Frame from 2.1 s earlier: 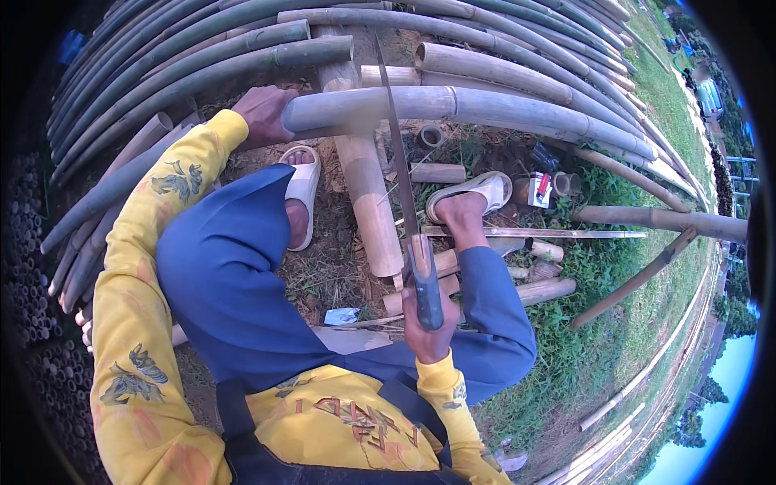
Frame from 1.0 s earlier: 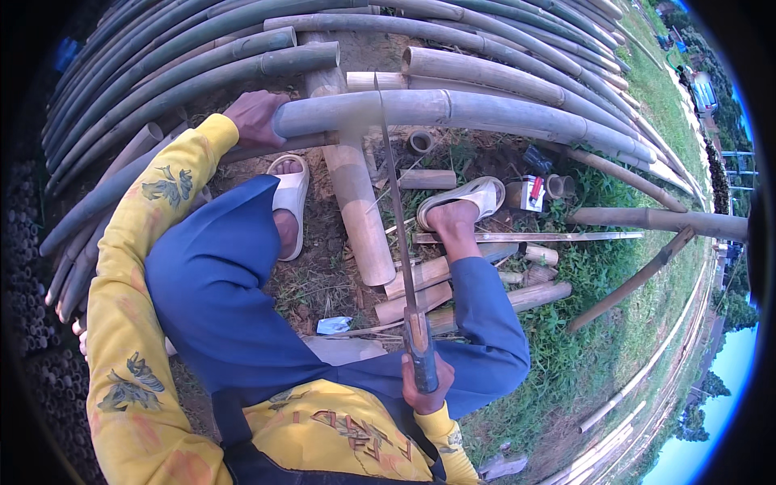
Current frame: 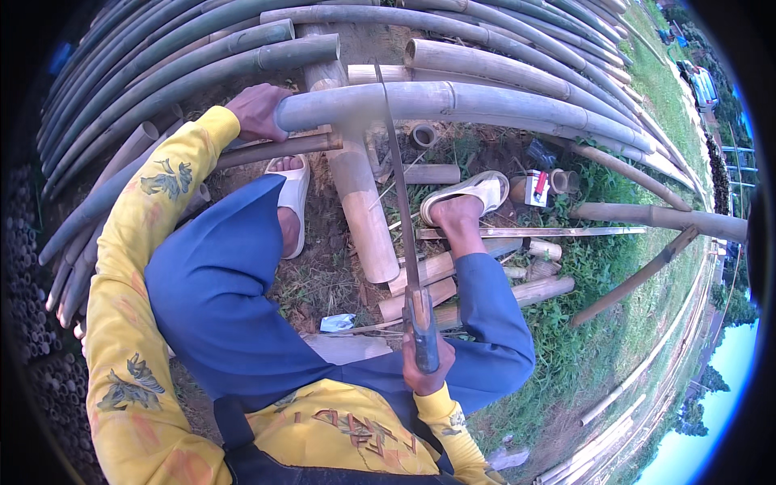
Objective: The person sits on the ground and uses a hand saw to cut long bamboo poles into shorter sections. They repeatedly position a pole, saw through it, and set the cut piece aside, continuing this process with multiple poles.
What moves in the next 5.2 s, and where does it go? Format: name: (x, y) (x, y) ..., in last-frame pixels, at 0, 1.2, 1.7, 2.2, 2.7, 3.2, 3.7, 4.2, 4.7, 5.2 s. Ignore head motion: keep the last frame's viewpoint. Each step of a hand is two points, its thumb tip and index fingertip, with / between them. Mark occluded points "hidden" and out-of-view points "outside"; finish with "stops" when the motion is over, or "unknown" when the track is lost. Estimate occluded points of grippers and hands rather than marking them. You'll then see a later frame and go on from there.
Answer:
hand saw: (410, 255) (391, 156) (398, 172) (404, 139) (401, 139) (410, 177) (410, 171) (410, 175) (406, 194) (398, 192)
grey-green bamboo pole: (446, 99) (483, 90) (488, 92) (499, 94) (464, 103) (465, 92) (460, 106) (461, 91) (457, 95) (466, 92)
left hand: (280, 137)/(290, 107) (292, 130)/(297, 86) (293, 121)/(297, 92) (291, 123)/(296, 91) (285, 135)/(296, 103) (286, 116)/(298, 85) (288, 126)/(301, 92) (289, 110)/(304, 75) (290, 115)/(301, 85) (292, 114)/(297, 84)
right hand: (408, 316)/(415, 297) (387, 213)/(396, 205) (395, 238)/(405, 234) (399, 229)/(408, 218) (399, 219)/(406, 218) (404, 257)/(412, 254) (408, 250)/(416, 245) (403, 254)/(411, 247) (400, 265)/(408, 259) (391, 263)/(398, 259)

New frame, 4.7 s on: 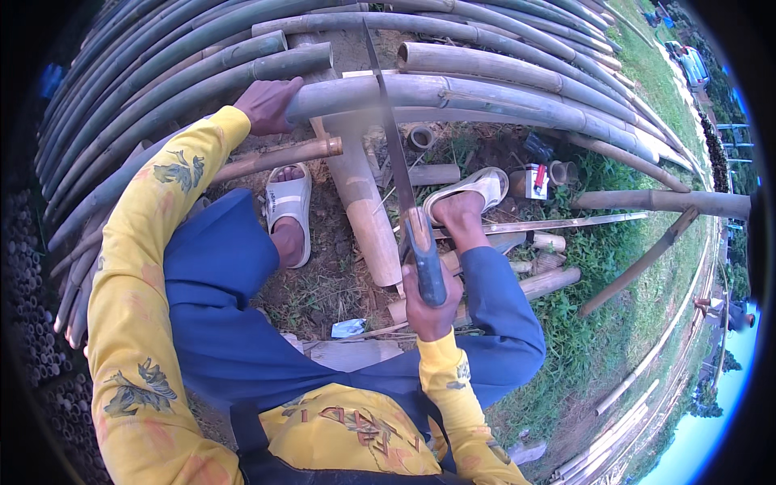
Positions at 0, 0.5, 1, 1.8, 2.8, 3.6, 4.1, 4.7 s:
hand saw: (405, 194) (397, 193) (404, 183) (396, 159) (399, 157) (625, 247) (637, 295) (510, 406)
grey-green bamboo pole: (446, 92) (443, 94) (457, 81) (457, 78) (521, 92) (508, 87) stops
grey-green bamboo section: hidden hidden hidden hidden (159, 140) (125, 165) (118, 128) (179, 95)
left hand: (284, 125)/(293, 95) (286, 124)/(289, 94) (286, 109)/(286, 75) (291, 105)/(294, 70) (287, 108)/(291, 74) (239, 129)/(248, 94) (200, 93)/(204, 63) (303, 78)/(305, 61)
right hand: (404, 265)/(411, 258) (395, 264)/(402, 259) (396, 261)/(405, 256) (394, 236)/(401, 231) (398, 232)/(405, 232) (560, 354)/(555, 357) (575, 378)/(569, 381) (484, 424)/(486, 429)

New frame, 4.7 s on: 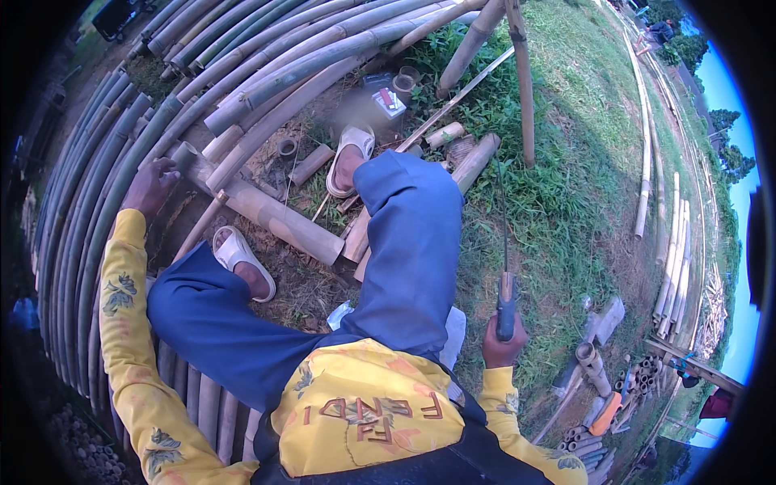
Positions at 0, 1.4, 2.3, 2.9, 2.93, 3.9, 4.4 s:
grey-green bamboo pole: (309, 63) (348, 43) (255, 87) (83, 272) (73, 291) outside (203, 484)
left hand: (176, 172)/(173, 162) (281, 98)/(271, 71) (137, 249)/(120, 223) (171, 355)/(146, 346) (175, 363)/(151, 355) (309, 433)/(306, 436) (219, 426)/(237, 424)
right hand: (496, 312)/(502, 316) (386, 197)/(408, 157) (297, 89)/(323, 72) (182, 123)/(185, 133) (165, 129)/(170, 138) (168, 406)/(148, 369) (159, 381)/(137, 343)

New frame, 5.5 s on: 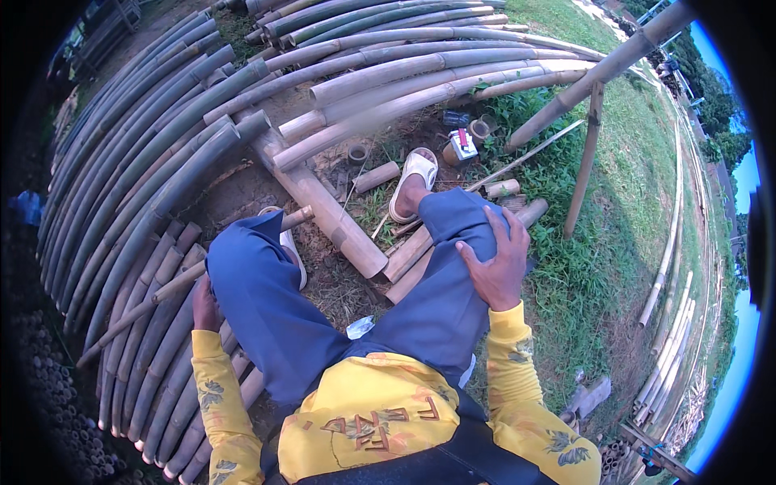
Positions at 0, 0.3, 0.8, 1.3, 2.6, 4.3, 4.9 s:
long pale bamboo pole: (430, 80) (430, 80) (430, 80) (430, 80) (430, 80) (378, 95) (306, 129)
left hand: (209, 279)/(217, 275) (207, 242)/(229, 230) (193, 180)/(188, 194) (197, 170)/(212, 189) (280, 114)/(272, 100) (259, 137)/(261, 116) (148, 228)/(143, 209)
right hand: (463, 245)/(489, 208) (465, 229)/(477, 197) (469, 225)/(478, 197) (451, 230)/(462, 198) (448, 238)/(463, 204) (464, 238)/(473, 215) (487, 225)/(493, 205)

